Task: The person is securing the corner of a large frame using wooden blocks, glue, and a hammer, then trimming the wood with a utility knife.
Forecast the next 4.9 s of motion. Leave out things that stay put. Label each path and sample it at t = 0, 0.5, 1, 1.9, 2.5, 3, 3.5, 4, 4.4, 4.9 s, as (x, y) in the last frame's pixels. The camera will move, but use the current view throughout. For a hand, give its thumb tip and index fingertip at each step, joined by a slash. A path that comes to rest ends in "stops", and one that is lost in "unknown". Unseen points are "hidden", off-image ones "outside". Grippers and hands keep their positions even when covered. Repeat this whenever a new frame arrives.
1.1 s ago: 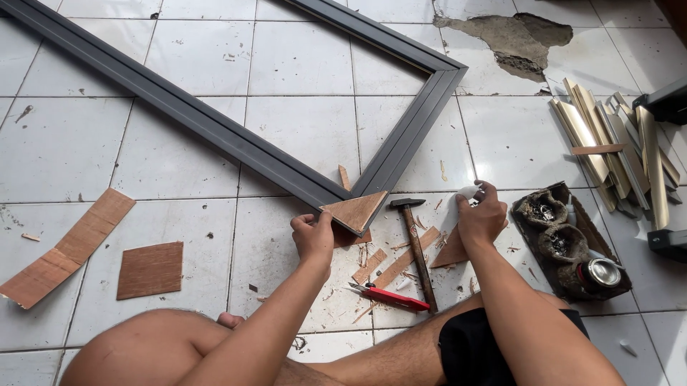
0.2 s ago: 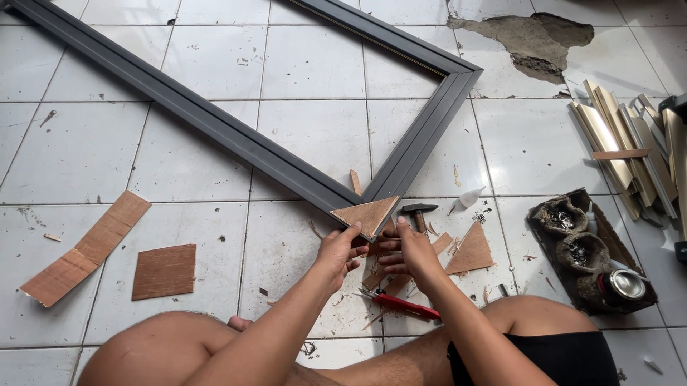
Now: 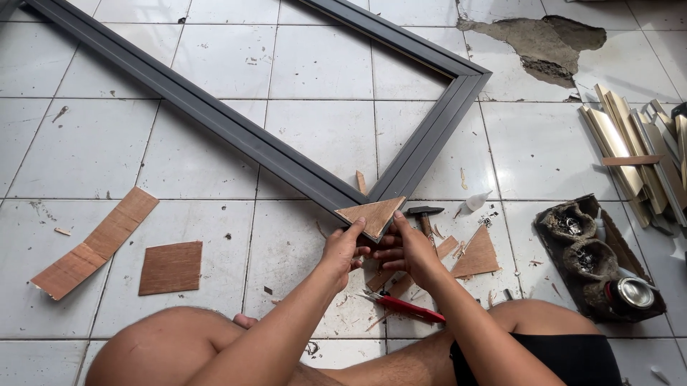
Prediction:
triangular plywood corner brace: (374, 216) (370, 214) (364, 223) stops
left hand: (366, 220)/(348, 232) (360, 218)/(355, 233) (324, 213)/(337, 229) (323, 212)/(331, 226) (326, 208)/(332, 226) (327, 207)/(336, 229) (360, 227)/(350, 239) (351, 218)/(344, 235) (347, 216)/(342, 233) (324, 211)/(338, 230)
right hand: (398, 212)/(385, 232) (393, 205)/(382, 230) (417, 191)/(396, 198) (403, 196)/(373, 207) (402, 198)/(372, 209) (401, 197)/(371, 209) (399, 195)/(369, 204) (393, 196)/(372, 206) (405, 204)/(383, 217) (414, 203)/(390, 213)

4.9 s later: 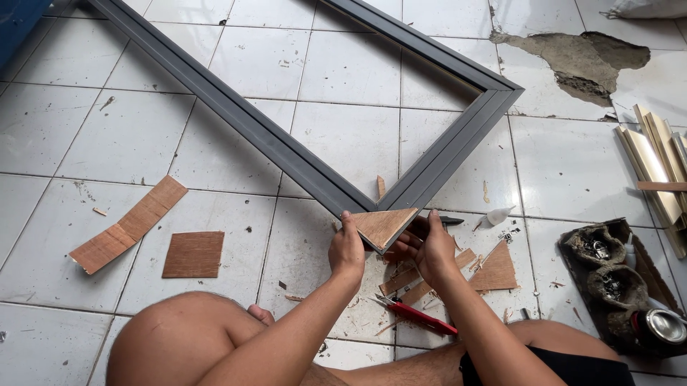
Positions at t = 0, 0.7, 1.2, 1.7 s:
small reddish plywood scrap: hidden (395, 277) (397, 281) (409, 272)
right hand: (437, 211)/(412, 219) (384, 244)/(387, 237) (385, 258)/(388, 259) (431, 199)/(407, 205)

